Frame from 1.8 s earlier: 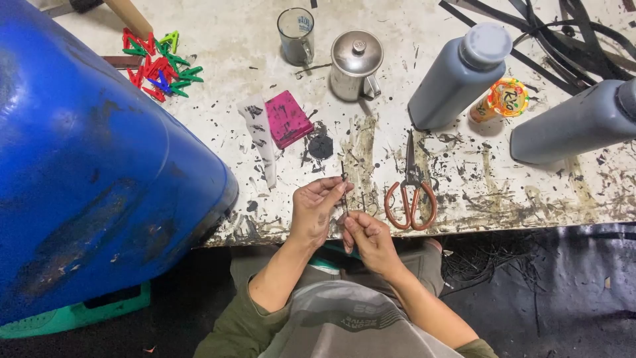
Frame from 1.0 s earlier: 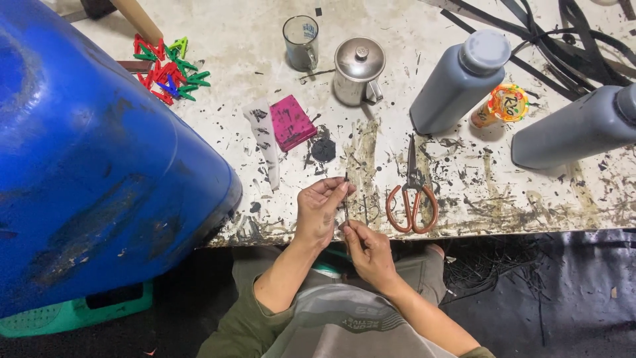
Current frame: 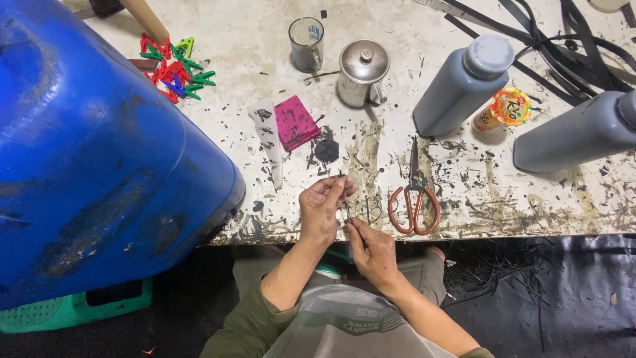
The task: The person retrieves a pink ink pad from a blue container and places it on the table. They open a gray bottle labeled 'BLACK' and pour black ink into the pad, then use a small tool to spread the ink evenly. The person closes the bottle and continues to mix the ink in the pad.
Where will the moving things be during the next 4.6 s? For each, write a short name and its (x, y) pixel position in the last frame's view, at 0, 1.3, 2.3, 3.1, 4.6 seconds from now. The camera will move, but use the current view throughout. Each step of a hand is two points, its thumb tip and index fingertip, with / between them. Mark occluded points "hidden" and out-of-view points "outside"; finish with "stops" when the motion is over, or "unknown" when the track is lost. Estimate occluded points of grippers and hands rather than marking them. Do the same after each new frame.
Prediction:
thin metal rod: (346, 202) (334, 199) (326, 192) (303, 178) (305, 176)
left hand: (344, 180)/(345, 178) (332, 193)/(331, 183) (308, 190)/(306, 180) (281, 175)/(280, 169) (301, 177)/(302, 201)
right hand: (348, 227)/(346, 225) (339, 225)/(342, 228) (337, 219)/(338, 218) (314, 198)/(317, 182) outside

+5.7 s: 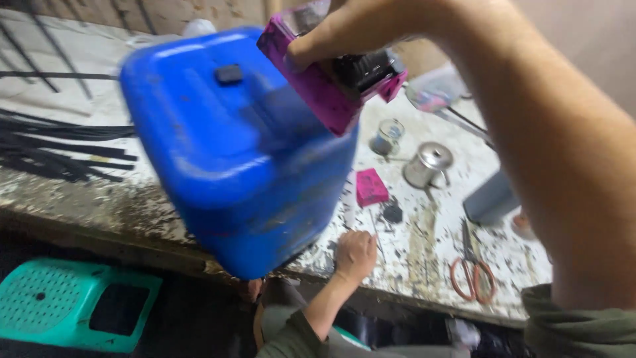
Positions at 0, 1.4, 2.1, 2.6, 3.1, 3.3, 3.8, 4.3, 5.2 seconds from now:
pink ink tray with roller: (333, 72) (417, 264) (422, 262) (418, 264) (419, 264) (420, 263) (421, 262) (427, 260) (431, 258)
ink-stained notched tray lid: (313, 25) (421, 258) (422, 253) (416, 255) (416, 255) (417, 254) (417, 254) (425, 256) (395, 253)
left hand: (374, 233)/(367, 252) (406, 249)/(404, 241) (422, 261)/(413, 237) (410, 266)/(404, 239) (408, 273)/(400, 240) (411, 269)/(403, 239) (411, 267)/(404, 238) (422, 248)/(417, 241) (384, 276)/(385, 274)
right hand: (292, 53)/(315, 31) (427, 281)/(411, 220) (449, 296)/(459, 239) (440, 292)/(449, 239) (442, 292)/(449, 238) (441, 290)/(449, 238) (440, 289)/(447, 241) (437, 288)/(456, 233) (457, 301)/(481, 261)

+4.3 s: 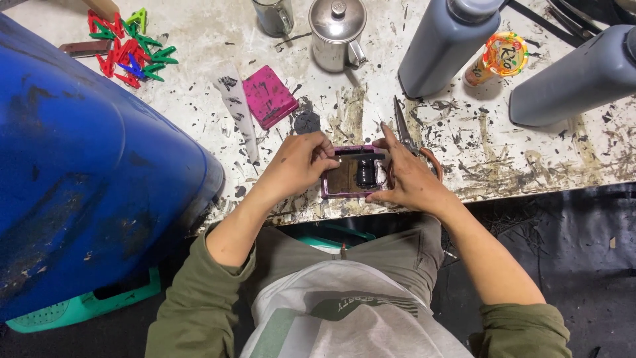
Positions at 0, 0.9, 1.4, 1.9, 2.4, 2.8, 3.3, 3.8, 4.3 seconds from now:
ink-stained notched tray lid: (343, 174) (304, 184) (286, 178) (283, 178) (270, 171) (257, 144) (251, 141) (246, 139) (251, 128)
left hand: (337, 166)/(330, 158) (294, 217)/(294, 215) (281, 207)/(282, 204) (279, 206)/(279, 205) (272, 203)/(272, 203) (266, 168)/(271, 176) (263, 165)/(269, 177) (260, 163)/(264, 174) (263, 151)/(265, 162)
right hand: (366, 203)/(382, 128) (393, 206)/(417, 154) (397, 200)/(422, 154) (397, 199)/(420, 155) (397, 200)/(420, 157) (396, 202)/(418, 157) (331, 206)/(329, 182) (262, 181)/(261, 173) (278, 212)/(268, 182)

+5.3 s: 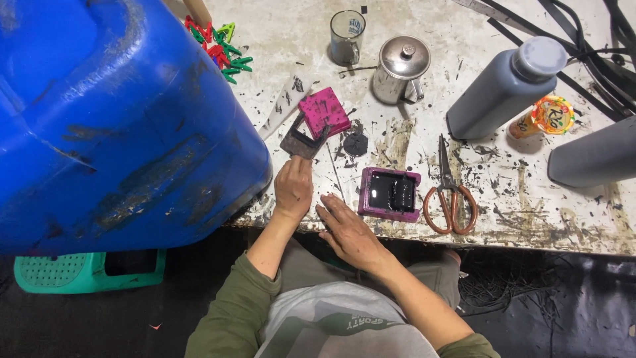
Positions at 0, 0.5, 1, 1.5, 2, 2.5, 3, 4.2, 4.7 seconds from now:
gray bottle labeled BLACK: (499, 94) (499, 94) (499, 94) (499, 94) (499, 94) (499, 94) (518, 133) (552, 211) (549, 204)
gray bottle cap: (541, 58) (541, 58) (541, 58) (541, 58) (541, 58) (541, 58) (562, 93) (571, 160) (574, 153)
gray capped bottle: (596, 156) (596, 156) (596, 156) outside outside stops
left hand: (306, 167)/(309, 162) (309, 165)/(311, 164) (341, 188)/(331, 196) (345, 190)/(331, 207) (344, 192)/(333, 207) (342, 192)/(332, 204) (471, 163)/(476, 129) (597, 201)/(558, 173) (624, 200)/(562, 164)
right hand: (320, 234)/(316, 208) (320, 237)/(319, 211) (481, 202)/(526, 196) (606, 132)/outside (606, 145)/outside (465, 101)/(564, 96) (478, 138)/(568, 109) (508, 205)/(579, 185) (496, 203)/(573, 179)

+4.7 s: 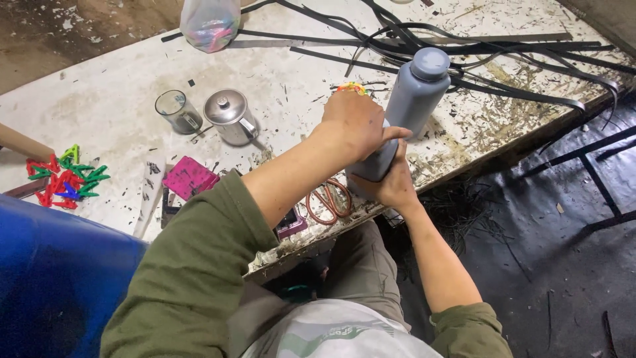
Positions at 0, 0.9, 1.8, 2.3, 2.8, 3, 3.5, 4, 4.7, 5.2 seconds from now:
gray bottle labeled BLACK: (373, 159) (368, 159) (339, 177) (331, 171) (323, 168) (323, 167) (316, 167) (311, 166) (296, 168) (292, 168)
gray bottle cap: (356, 117) (347, 115) (215, 241) stops
left hand: (403, 132)/(364, 127) (400, 138)/(358, 117) (240, 250)/(205, 235) (239, 252)/(208, 237) stops
right hand: (340, 178)/(382, 133) (334, 177)/(377, 134) (345, 200)/(338, 155) (334, 189)/(297, 172) (326, 182)/(286, 174) (323, 182)/(286, 174) (319, 182)/(279, 178) (312, 179)/(271, 180) (292, 175)/(259, 183) (289, 177)/(256, 185)

